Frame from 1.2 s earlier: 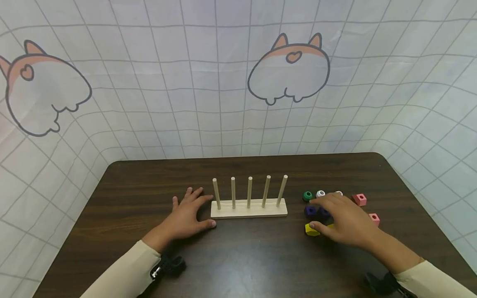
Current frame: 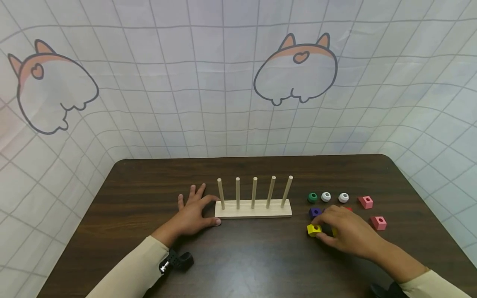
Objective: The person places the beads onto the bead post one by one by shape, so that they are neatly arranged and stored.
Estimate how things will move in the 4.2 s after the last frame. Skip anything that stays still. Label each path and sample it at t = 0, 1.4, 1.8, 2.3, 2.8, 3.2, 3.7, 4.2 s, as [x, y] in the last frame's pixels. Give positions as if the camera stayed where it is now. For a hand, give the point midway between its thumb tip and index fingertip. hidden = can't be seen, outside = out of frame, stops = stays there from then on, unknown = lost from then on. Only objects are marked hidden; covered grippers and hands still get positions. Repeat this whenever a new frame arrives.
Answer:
yellow wooden bead: [314, 230] [298, 184] [288, 174] [274, 171] [256, 170] [247, 170] [235, 172] [225, 172]
right hand: [312, 227] [298, 184] [288, 175] [275, 171] [257, 171] [248, 170] [236, 171] [226, 171]

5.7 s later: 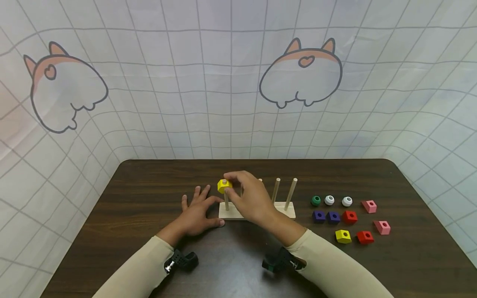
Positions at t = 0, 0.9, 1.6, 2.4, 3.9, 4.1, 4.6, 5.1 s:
yellow wooden bead: [224, 186] [226, 195] [225, 203] [227, 208] stops
right hand: [225, 182] [228, 189] [229, 199] [231, 199] [312, 215] [322, 219] [336, 233] [334, 230]

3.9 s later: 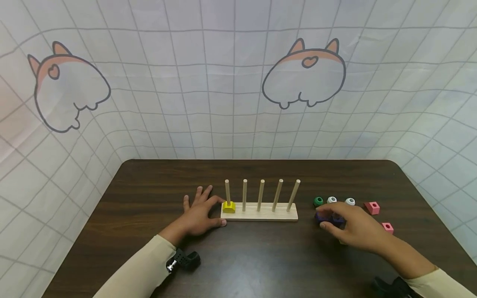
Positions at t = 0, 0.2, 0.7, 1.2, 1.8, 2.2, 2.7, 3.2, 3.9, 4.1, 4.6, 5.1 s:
yellow wooden bead: [346, 239] [346, 239] [345, 237] [343, 234] [330, 215] [321, 194] [305, 178] [289, 174] [262, 172] [256, 172] [241, 173] [230, 175]
right hand: [315, 216] [325, 220] [338, 234] [337, 231] [327, 214] [318, 194] [304, 179] [288, 174] [261, 173] [255, 172] [240, 172] [230, 175]

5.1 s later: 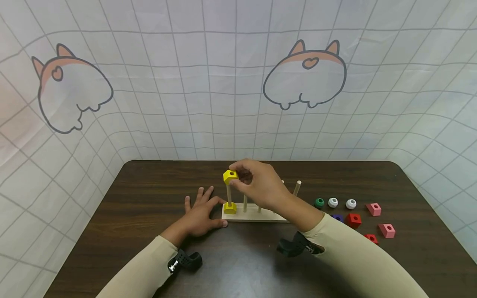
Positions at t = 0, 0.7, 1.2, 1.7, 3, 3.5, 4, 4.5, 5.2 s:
yellow wooden bead: [230, 176] [227, 182] [228, 187] [228, 192] [230, 202] stops
right hand: [230, 176] [227, 180] [227, 183] [231, 183] [238, 189] [262, 195] [298, 202] [333, 211] [359, 238]

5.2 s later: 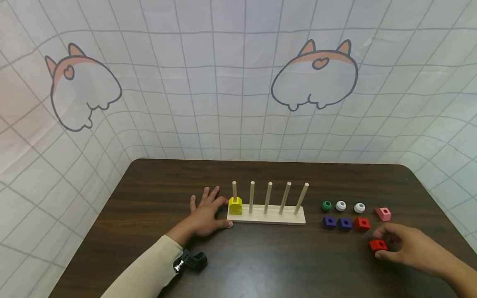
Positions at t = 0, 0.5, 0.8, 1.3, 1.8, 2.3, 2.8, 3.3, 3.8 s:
red wooden bead: [379, 246] [376, 243] [367, 233] [341, 215] [324, 199] [316, 191] [306, 181] [286, 177] [270, 173]
right hand: [367, 244] [366, 241] [359, 231] [335, 215] [318, 200] [313, 190] [302, 182] [284, 178] [266, 175]

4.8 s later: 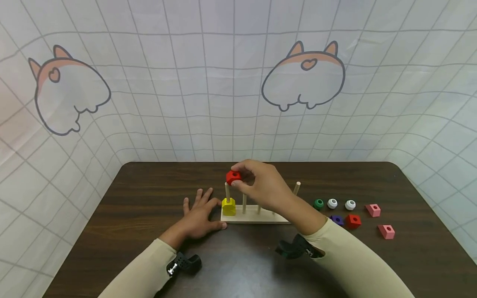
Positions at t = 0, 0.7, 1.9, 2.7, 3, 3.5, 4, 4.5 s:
red wooden bead: [233, 177] [225, 183] [227, 194] [228, 199] stops
right hand: [232, 178] [224, 182] [230, 184] [232, 189] [237, 191] [255, 206] [297, 212] [317, 214]

